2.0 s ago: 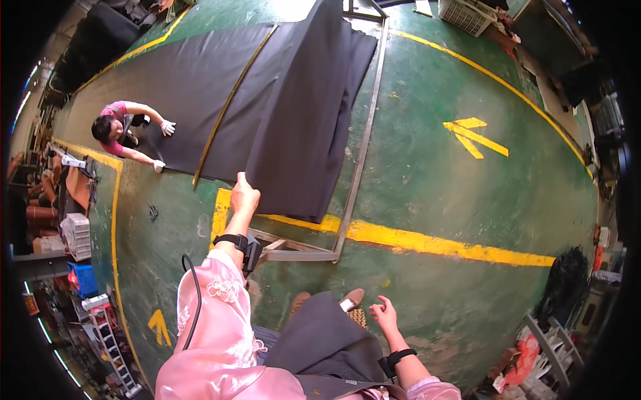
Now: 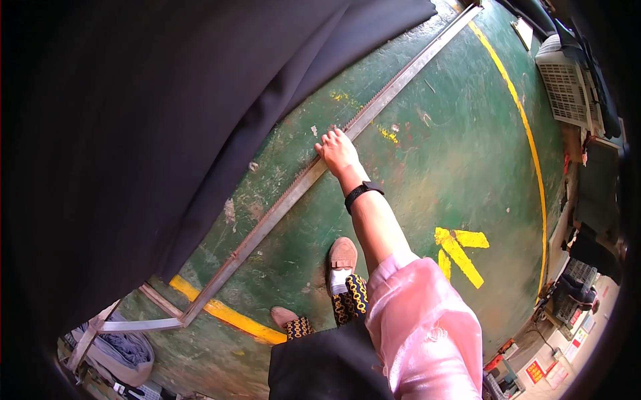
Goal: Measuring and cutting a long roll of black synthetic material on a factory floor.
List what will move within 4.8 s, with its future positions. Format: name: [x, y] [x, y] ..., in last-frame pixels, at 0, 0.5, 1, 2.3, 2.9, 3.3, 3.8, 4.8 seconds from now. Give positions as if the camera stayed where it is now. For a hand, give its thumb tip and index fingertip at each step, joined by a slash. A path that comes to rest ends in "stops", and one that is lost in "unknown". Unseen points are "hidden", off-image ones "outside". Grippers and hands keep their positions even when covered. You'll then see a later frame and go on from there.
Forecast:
metal roll stand: [312, 172] [320, 195] [121, 323] stops
black synthetic material roll on a rod: hidden [113, 138] [86, 171] [125, 160] [74, 238] [70, 244] [116, 218] [75, 191]
right hand: [323, 151]/[324, 150] [325, 182]/[326, 181] [305, 311]/[296, 288] [62, 342]/[62, 334] [75, 358]/[69, 346] [94, 363]/[89, 371] [103, 370]/[100, 383] [101, 371]/[106, 386]

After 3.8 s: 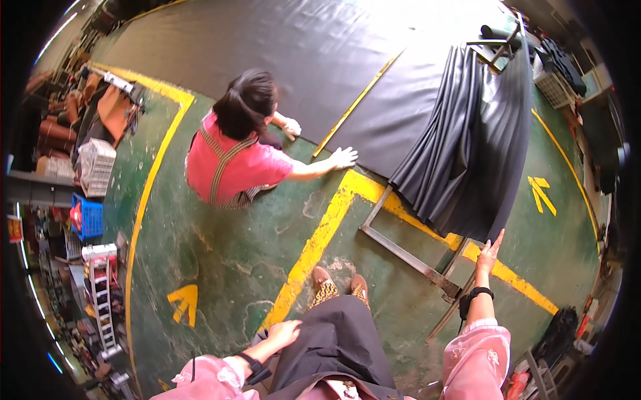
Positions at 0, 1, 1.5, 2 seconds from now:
black synthetic material roll on a rod: [486, 150] [488, 133] [474, 134] [474, 134]
left hand: [300, 331]/[303, 323] [285, 238]/[278, 228] [250, 206]/[247, 206] [287, 157]/[284, 161]
right hand: [489, 241]/[505, 230] [473, 267]/[495, 252] [334, 261]/[341, 262] [360, 244]/[355, 253]

